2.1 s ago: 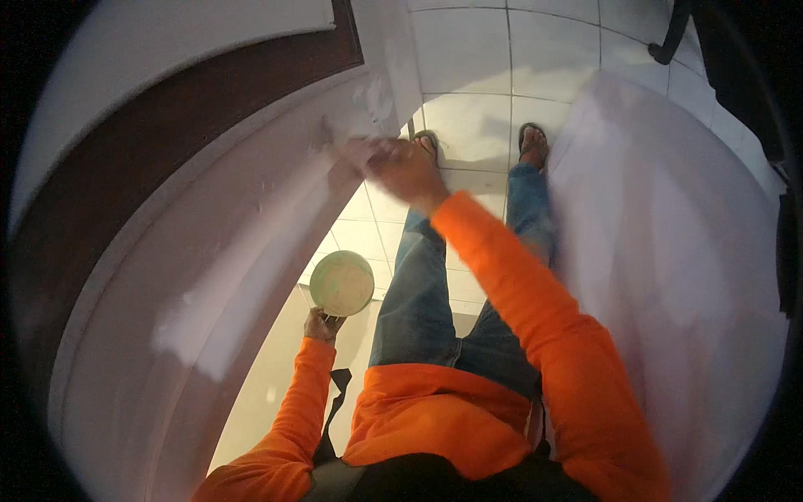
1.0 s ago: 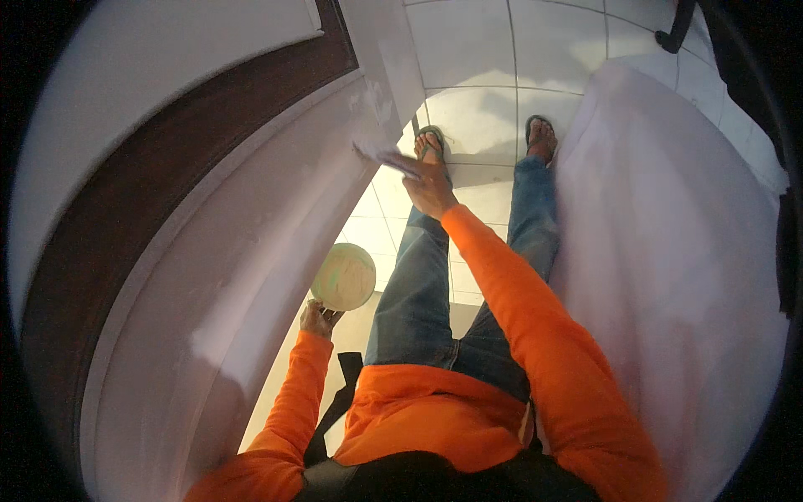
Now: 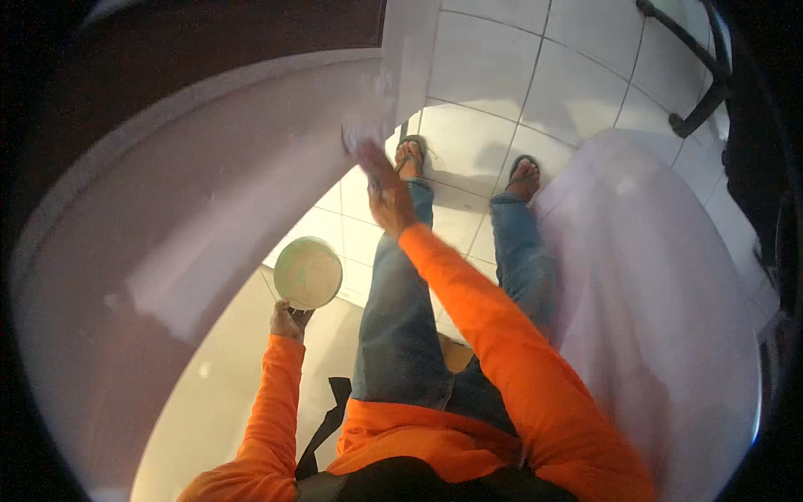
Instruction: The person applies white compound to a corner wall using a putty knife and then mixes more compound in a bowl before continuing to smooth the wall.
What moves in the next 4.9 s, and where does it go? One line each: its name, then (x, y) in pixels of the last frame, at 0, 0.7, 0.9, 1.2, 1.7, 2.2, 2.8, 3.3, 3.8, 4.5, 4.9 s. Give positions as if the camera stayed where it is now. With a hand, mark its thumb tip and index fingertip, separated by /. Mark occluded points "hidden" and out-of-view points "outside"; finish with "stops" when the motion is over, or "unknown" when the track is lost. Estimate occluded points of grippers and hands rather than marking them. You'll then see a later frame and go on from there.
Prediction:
green bowl of compound: (307, 272) (314, 210) (316, 193) (306, 192) (295, 188) (320, 192) (315, 190) (321, 201) (322, 192) (325, 194) (327, 196)
wide flat scraper: (364, 148) (349, 164) (392, 174) (293, 192) (411, 139) (427, 86) (414, 112) (415, 108) (422, 81) (420, 71) (406, 72)
left hand: (288, 297)/(295, 292) (309, 235)/(310, 223) (314, 217)/(316, 207) (306, 220)/(308, 210) (295, 214)/(296, 203) (318, 219)/(319, 206) (315, 214)/(316, 203) (319, 224)/(319, 212) (320, 217)/(322, 204) (322, 218)/(323, 209) (327, 220)/(327, 210)
right hand: (373, 177)/(361, 149) (363, 186)/(349, 167) (414, 181)/(391, 174) (361, 161)/(310, 201) (429, 138)/(409, 138) (439, 106)/(433, 83) (420, 122)/(414, 96) (430, 119)/(412, 101) (425, 99)/(417, 72) (424, 75)/(424, 53) (399, 60)/(397, 57)

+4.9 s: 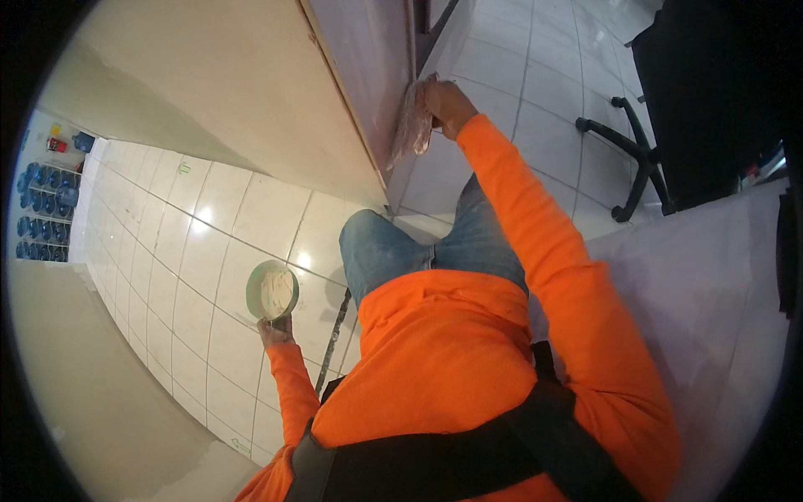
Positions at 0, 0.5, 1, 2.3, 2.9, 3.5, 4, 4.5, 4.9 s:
green bowl of compound: (272, 290) (269, 283) (266, 294) (277, 292) (277, 290) (287, 276) (283, 279) (283, 267) (287, 273)
wide flat scraper: (414, 119) (440, 117) (411, 106) (417, 138) (428, 128) (372, 179) (391, 164) (438, 36) (407, 173)
left hand: (263, 317)/(266, 309) (256, 308)/(260, 300) (254, 318)/(257, 311) (268, 316)/(270, 308) (264, 314)/(269, 304) (273, 303)/(277, 298) (273, 305)/(275, 300) (273, 295)/(276, 289) (277, 302)/(280, 296)
right hand: (413, 102)/(410, 103) (448, 134)/(440, 117) (411, 133)/(408, 102) (436, 169)/(419, 145) (436, 148)/(429, 126) (379, 215)/(375, 180) (396, 135)/(391, 134) (424, 17)/outside (427, 192)/(403, 177)

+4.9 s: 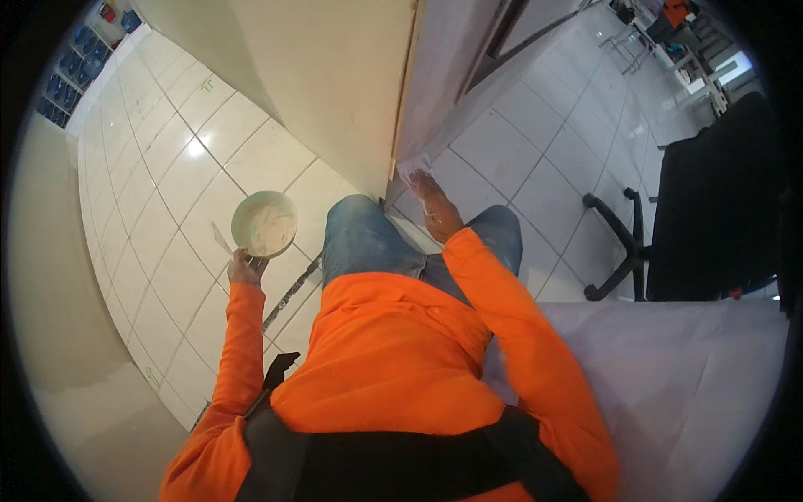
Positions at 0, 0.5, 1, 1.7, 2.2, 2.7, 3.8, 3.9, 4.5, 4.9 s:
green bowl of compound: (263, 223) (267, 219) (289, 196) (313, 206) (306, 195) (273, 188) (262, 212) (261, 214) (255, 215) (255, 219)
wide flat scraper: (417, 176) (426, 189) (414, 213) (381, 199) (358, 258) (347, 242) (435, 144) (427, 137) (450, 160) (427, 206)
narrow putty knife: (225, 242) (226, 238) (248, 222) (247, 210) (220, 208) (192, 196) (207, 221) (206, 223) (202, 226) (204, 230)
left hand: (243, 247)/(247, 243) (246, 245)/(250, 240) (259, 223)/(266, 217) (295, 230)/(280, 227) (281, 215)/(266, 210) (224, 207)/(226, 210) (221, 220)/(230, 209) (220, 221)/(229, 210) (216, 222)/(226, 213) (218, 226)/(228, 217)
right hand: (427, 201)/(412, 177) (427, 201)/(425, 169) (423, 237)/(418, 217) (387, 207)/(370, 190) (317, 234)/(323, 233) (358, 211)/(345, 209) (426, 176)/(443, 146) (423, 172)/(439, 140) (444, 184)/(447, 157) (419, 216)/(420, 192)

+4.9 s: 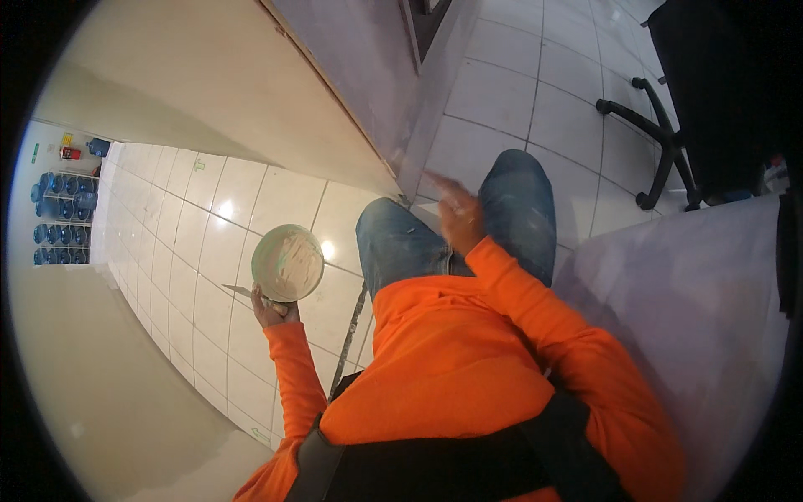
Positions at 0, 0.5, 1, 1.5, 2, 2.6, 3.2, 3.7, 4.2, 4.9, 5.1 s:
green bowl of compound: (287, 262) (289, 261) (288, 264) (284, 261) (287, 264) (285, 271) (286, 264) (289, 249) (281, 257) (291, 228) (285, 235)
wide flat scraper: (439, 186) (436, 193) (408, 90) (374, 27) (449, 167) (421, 81) (426, 84) (466, 58) (423, 177) hidden hidden
left hand: (256, 284)/(262, 271) (257, 282)/(266, 270) (257, 285)/(264, 273) (252, 282)/(259, 270) (255, 289)/(260, 278) (257, 297)/(262, 285) (260, 287)/(261, 276) (259, 273)/(265, 262) (253, 280)/(259, 269) (262, 254)/(272, 238) (248, 268)/(259, 247)
right hand: (436, 198)/(426, 175) (431, 204)/(425, 182) (405, 47)/(396, 58) (415, 72)/(388, 49) (452, 180)/(438, 161) (465, 42)/(442, 52) (433, 43)/(422, 53) (468, 47)/(460, 26) (432, 172)/(426, 154) unknown

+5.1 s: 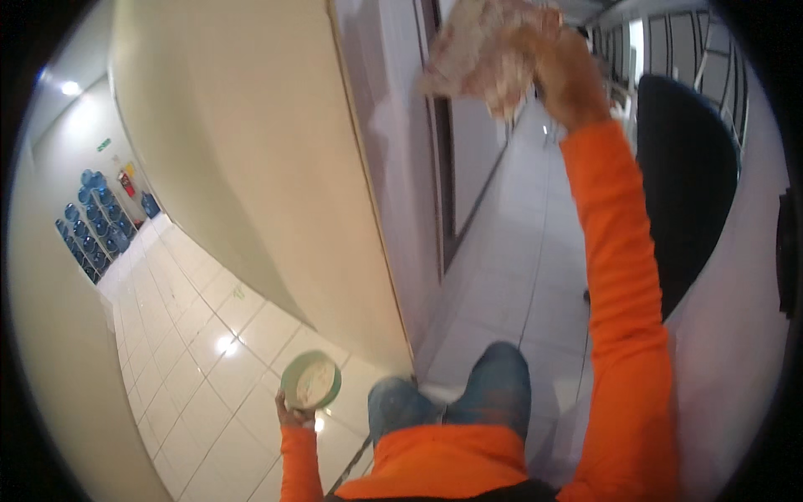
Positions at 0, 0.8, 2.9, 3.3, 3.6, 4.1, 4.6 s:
green bowl of compound: (311, 380) (310, 377) (256, 292) (178, 115) (135, 89) (380, 8) (573, 158)
wide flat scraper: (483, 53) (434, 364) outside outside outside outside (650, 44)
narrow putty knife: hidden hidden hidden (87, 194) (60, 173) (207, 75) (413, 146)
left hand: (274, 393)/(287, 382) (275, 386)/(288, 378) (174, 344)/(205, 344) (98, 165)/(118, 211) (65, 130)/(83, 191) (287, 1)/(268, 93) (474, 147)/(479, 175)
right hand: (501, 43)/(493, 35) (440, 357)/(421, 349) outside unknown

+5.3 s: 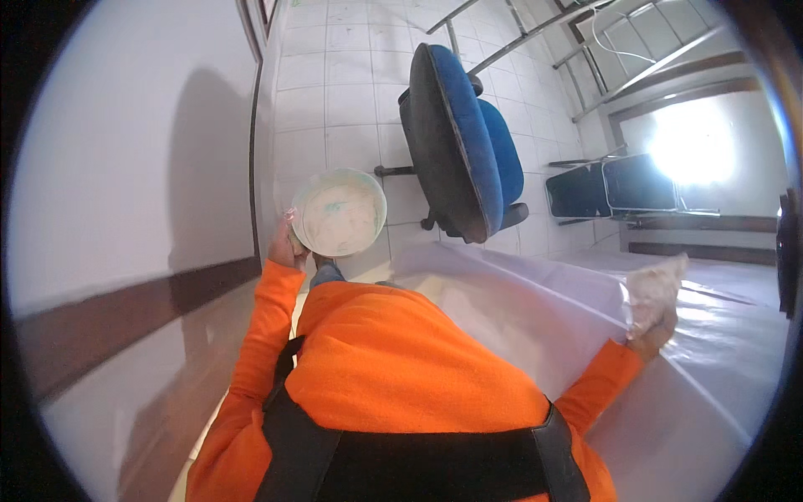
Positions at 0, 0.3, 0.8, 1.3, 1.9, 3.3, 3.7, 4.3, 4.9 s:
green bowl of compound: (338, 213) (380, 176) (359, 195) (381, 217) (324, 323) (327, 342) (329, 321) (322, 320) (318, 340)
wide flat scraper: (654, 292) (536, 176) (397, 223) (287, 265) (258, 298) (296, 358) (292, 303) (282, 329) (281, 345)
narrow putty knife: (281, 207) (305, 128) (293, 173) (285, 209) (296, 252) (337, 343) (342, 327) (329, 325) (327, 344)
left hand: (290, 208)/(305, 202) (310, 156)/(323, 160) (308, 228)/(312, 212) (346, 251)/(347, 227) (319, 373)/(313, 341) (331, 375)/(318, 352) (312, 370)/(307, 343) (309, 359)/(307, 341) (306, 374)/(311, 358)
right hand: (669, 299)/(676, 264) (575, 174)/(591, 158) unknown

